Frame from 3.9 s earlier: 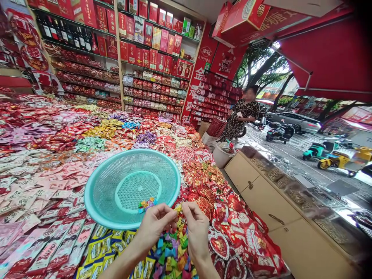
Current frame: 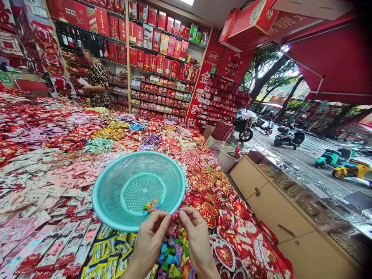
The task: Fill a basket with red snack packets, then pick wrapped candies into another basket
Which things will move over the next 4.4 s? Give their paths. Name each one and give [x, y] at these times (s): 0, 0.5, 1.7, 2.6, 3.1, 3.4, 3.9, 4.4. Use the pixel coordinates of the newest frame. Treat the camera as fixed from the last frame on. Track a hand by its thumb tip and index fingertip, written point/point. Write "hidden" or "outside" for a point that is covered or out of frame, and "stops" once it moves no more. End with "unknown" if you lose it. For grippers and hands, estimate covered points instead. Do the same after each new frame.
dark pink wrapped candy: [175, 216] [176, 211] [156, 205] hidden hidden hidden hidden hidden
pink wrapped candy: hidden hidden hidden hidden [194, 220] [177, 224] [172, 226] [170, 228]
left hand: [172, 218]/[173, 221] [169, 210]/[170, 216] [161, 202]/[158, 205] [115, 212]/[113, 208] [134, 212]/[134, 207] [176, 217]/[174, 225] [171, 215]/[169, 226] [169, 214]/[165, 233]
right hand: [181, 212]/[180, 212] [183, 210]/[178, 211] [209, 240]/[206, 238] [195, 222]/[195, 225] [194, 218]/[193, 224] [177, 232]/[177, 233] [173, 233]/[177, 240] [181, 231]/[174, 223]

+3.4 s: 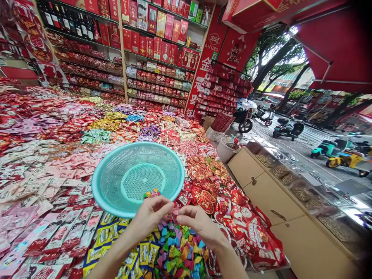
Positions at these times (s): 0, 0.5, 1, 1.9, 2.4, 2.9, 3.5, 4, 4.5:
pink wrapped candy: [176, 211] [171, 212] [169, 214] [149, 196] hidden hidden hidden hidden hidden
pink wrapped candy: hidden hidden hidden hidden hidden hidden hidden [184, 201] [184, 210]
lime green wrapped candy: hidden hidden hidden hidden hidden hidden hidden [190, 206] [191, 217]
left hand: [174, 204]/[173, 212] [170, 202]/[168, 213] [168, 201]/[164, 219] [153, 198]/[145, 199] [151, 195]/[144, 201] [145, 192]/[145, 196] [149, 196]/[150, 198] [173, 202]/[178, 203] [184, 213]/[187, 209]
right hand: [176, 218]/[176, 219] [172, 219]/[176, 225] [179, 216]/[173, 210] [207, 215]/[203, 214] [201, 211]/[194, 210] [200, 213]/[194, 214] [198, 211]/[194, 213] [194, 202]/[191, 202] [194, 214]/[191, 212]

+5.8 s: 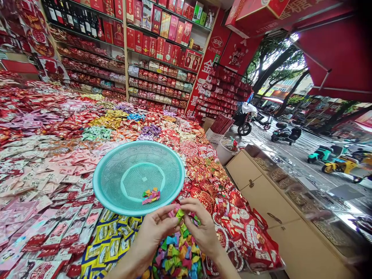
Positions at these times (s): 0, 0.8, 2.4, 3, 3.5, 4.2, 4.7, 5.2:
pink wrapped candy: [174, 212] [170, 204] hidden hidden hidden hidden hidden hidden
small pink wrapped candy: hidden hidden hidden hidden hidden [196, 206] [182, 212] [145, 189]
left hand: [180, 217]/[180, 204] [169, 212]/[170, 203] [119, 203]/[118, 196] [130, 201]/[129, 194] [131, 204]/[130, 197] [137, 206]/[136, 199] [184, 211]/[183, 219] [146, 186]/[144, 193]
right hand: [185, 216]/[180, 210] [181, 207]/[181, 212] unknown

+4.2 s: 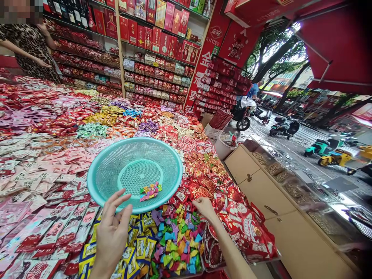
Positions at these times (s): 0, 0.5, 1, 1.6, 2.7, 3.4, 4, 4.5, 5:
small pink wrapped candy: [194, 202] [178, 210] [142, 187] hidden hidden hidden hidden hidden hidden
green wrapped candy: hidden hidden hidden hidden [174, 186] [166, 191] [165, 204] [159, 184] [158, 185]
left hand: [132, 205]/[131, 198] [180, 208]/[180, 217] [143, 184]/[140, 191] [150, 193]/[147, 189] [172, 199]/[175, 196] [167, 198]/[169, 207] [165, 207]/[165, 218] [118, 194]/[84, 191] unknown
right hand: [192, 201]/[199, 207] [179, 218]/[181, 222] [198, 205]/[195, 206] [199, 218]/[195, 213] [172, 190]/[171, 180] [168, 183]/[168, 188] [166, 194]/[168, 197] [160, 181]/[158, 179] [159, 182]/[158, 181]

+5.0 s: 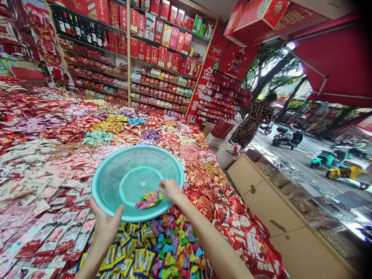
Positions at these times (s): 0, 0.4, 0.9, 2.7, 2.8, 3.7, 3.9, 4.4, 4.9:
magenta wrapped candy: hidden hidden hidden hidden hidden hidden hidden [199, 225] [189, 217]
right hand: [160, 189]/[160, 188] [197, 202]/[195, 202] [199, 235]/[196, 227] [191, 201]/[189, 199] [199, 215]/[196, 214] [206, 241]/[201, 235] [197, 234]/[199, 234] [199, 227]/[200, 224] [190, 214]/[189, 211]

